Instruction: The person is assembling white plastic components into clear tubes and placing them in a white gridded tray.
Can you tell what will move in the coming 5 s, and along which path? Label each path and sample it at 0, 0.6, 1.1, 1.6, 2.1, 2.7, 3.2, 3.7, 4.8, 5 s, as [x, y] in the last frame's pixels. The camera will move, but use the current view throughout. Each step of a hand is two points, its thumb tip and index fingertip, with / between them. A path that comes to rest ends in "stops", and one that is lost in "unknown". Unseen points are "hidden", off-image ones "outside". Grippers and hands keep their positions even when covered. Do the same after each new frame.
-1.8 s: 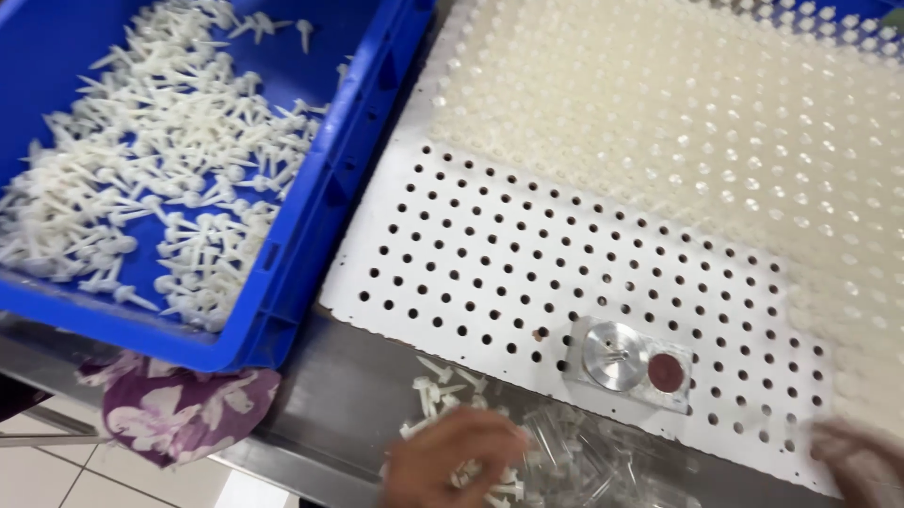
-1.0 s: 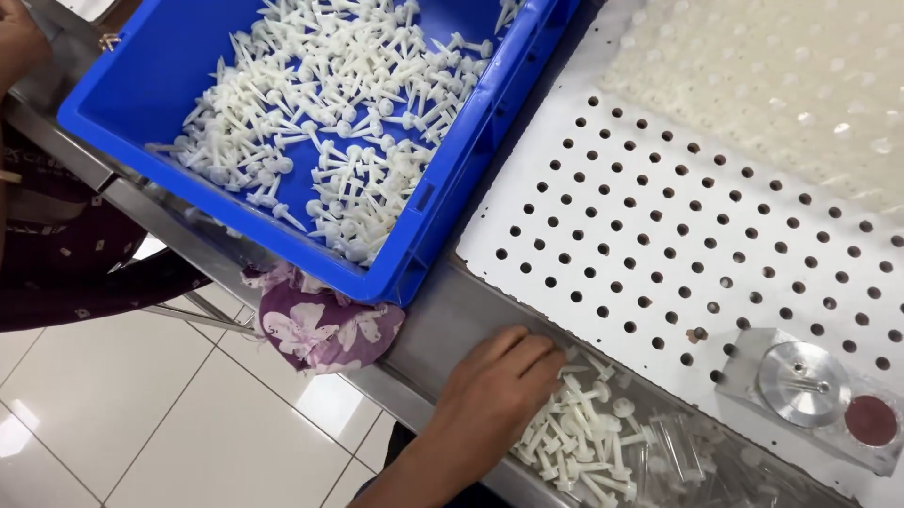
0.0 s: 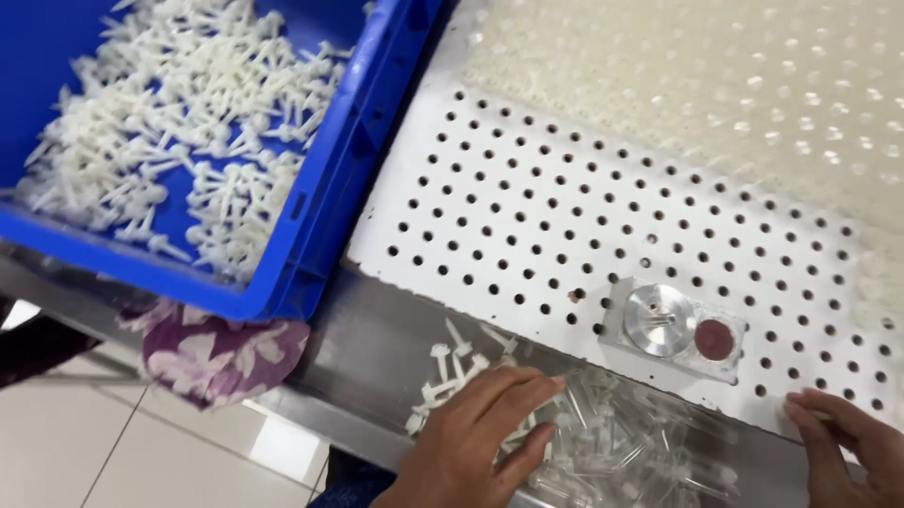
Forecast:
clear plastic tube: hidden [676, 455] [654, 450] [627, 475] hidden hidden hidden hidden hidden hidden
white plastic applicator pin: hidden [668, 475] [661, 486] [633, 499] hidden hidden hidden hidden hidden hidden
clear plastic tube: hidden hidden hidden hidden [696, 442] [742, 348] [741, 343] [656, 437] [626, 422] [624, 418]
white plastic applicator pin: hidden hidden hidden hidden [382, 319] [440, 345] [493, 368] [608, 440] [605, 423] [603, 419]
left hand: [549, 435]/[556, 386] [652, 482]/[662, 451] [645, 488]/[639, 478] [627, 505]/[643, 475] [378, 335]/[382, 319] [396, 352]/[399, 334] [478, 377]/[483, 361] [577, 431]/[591, 423] [592, 442]/[605, 431] [594, 443]/[604, 430]
right hand: [796, 412]/[810, 402] [690, 438]/[691, 428] [657, 439]/[659, 411] [636, 482]/[620, 444] [702, 465]/[708, 454] [758, 366]/[780, 344] [747, 359]/[780, 352] [693, 440]/[689, 414] [654, 418]/[636, 420] [650, 409]/[639, 417]

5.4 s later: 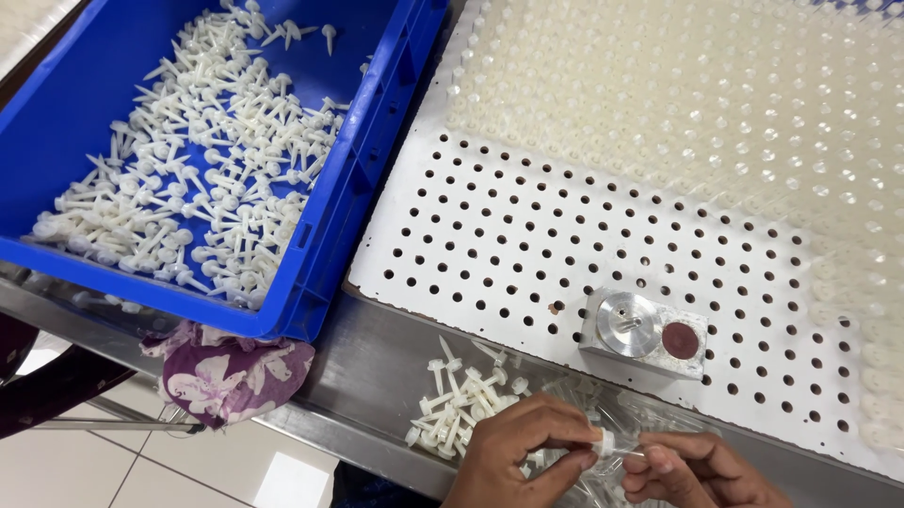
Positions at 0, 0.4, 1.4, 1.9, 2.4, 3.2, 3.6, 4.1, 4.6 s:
clear plastic tube: hidden hidden hidden [742, 374] [773, 398] [612, 471] hidden hidden hidden
white plastic applicator pin: hidden hidden hidden hidden [487, 407] [571, 462] hidden hidden hidden
left hand: [594, 462]/[594, 441] [515, 413]/[521, 392] [392, 387]/[410, 354] [411, 407]/[420, 386] [483, 416]/[482, 397] [556, 474]/[561, 461] [447, 376]/[456, 349] [444, 376]/[444, 361] [428, 390]/[434, 373]
right hand: [657, 440]/[650, 441] outside unknown

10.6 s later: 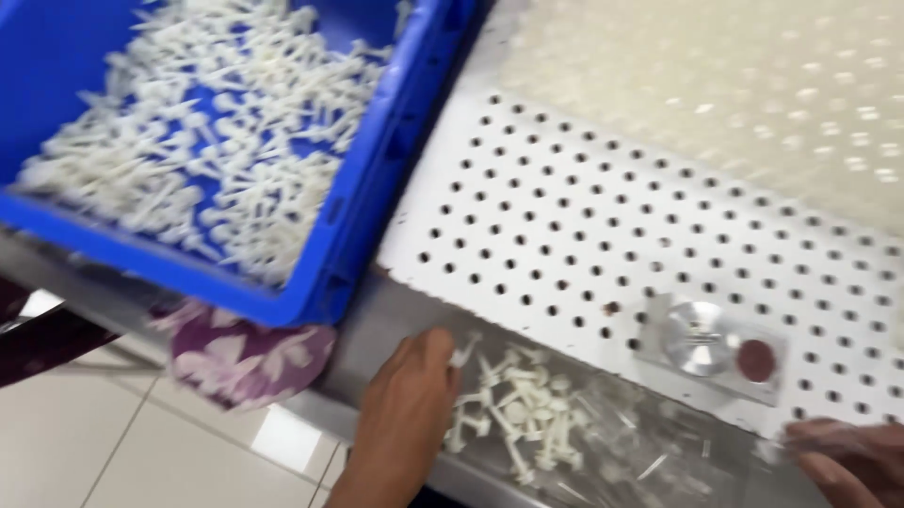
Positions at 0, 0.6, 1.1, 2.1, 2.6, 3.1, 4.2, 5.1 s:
white plastic applicator pin: [460, 356] [515, 385] [571, 415] hidden hidden hidden hidden hidden
clear plastic tube: hidden hidden hidden hidden outside hidden [732, 453] hidden
white plastic applicator pin: hidden hidden hidden hidden hidden [455, 372] [596, 434] hidden
left hand: [456, 370]/[446, 361] [462, 386]/[478, 366] [541, 410]/[543, 395] [434, 403]/[425, 355] [438, 392]/[439, 371] [438, 378]/[456, 362] [577, 432]/[590, 421] [461, 404]/[446, 340]

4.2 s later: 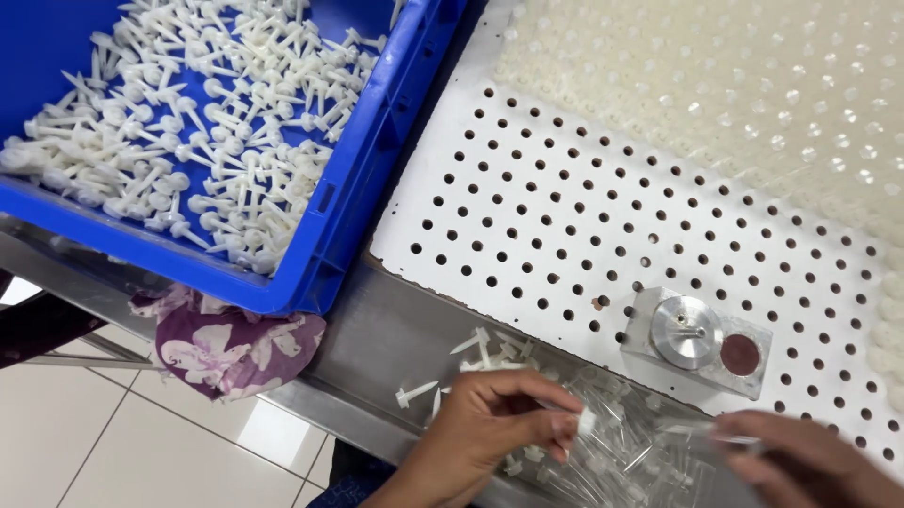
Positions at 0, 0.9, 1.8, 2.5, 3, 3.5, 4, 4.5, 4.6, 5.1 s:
clear plastic tube: hidden hidden [768, 433] [755, 342] [691, 391] [681, 384] hidden hidden hidden hidden
white plastic applicator pin: hidden hidden hidden [485, 359] [652, 391] [662, 393] hidden hidden hidden hidden
clear plastic tube: hidden hidden hidden hidden hidden hidden hidden hidden [648, 464] [766, 398]
left hand: [561, 418]/[573, 407] [442, 395]/[427, 331] [458, 403]/[439, 396] [476, 371]/[477, 352] [621, 385]/[636, 375] [665, 422]/[682, 412] [469, 358]/[470, 327] [459, 345]/[456, 328] [457, 345]/[454, 331] [452, 349]/[456, 344]
right hand: [752, 448]/[753, 413] outside [767, 461]/[780, 437] [774, 359]/[780, 323] [734, 402]/[731, 381] [719, 374]/[695, 380] outside [707, 462]/[724, 456] [658, 447]/[679, 450] [779, 415]/[789, 399]

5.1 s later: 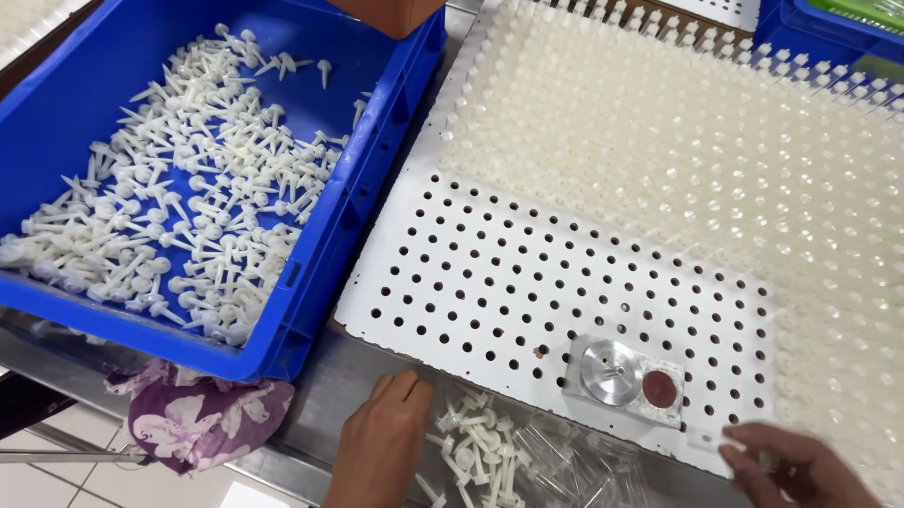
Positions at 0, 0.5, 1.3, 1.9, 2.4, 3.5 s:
clear plastic tube: [713, 442] [672, 395] [616, 477] [840, 440] hidden hidden
white plastic applicator pin: hidden hidden [589, 485] [822, 422] hidden hidden
left hand: [416, 414]/[420, 408] [424, 420]/[423, 415] [573, 491]/[579, 480] [502, 448]/[496, 408] [409, 487]/[403, 437] [438, 449]/[437, 432]
right hand: [726, 458]/[734, 441] [689, 414]/[687, 382] [657, 469]/[652, 473] [783, 416]/[783, 404] [818, 291]/[830, 281] [705, 417]/[709, 383]

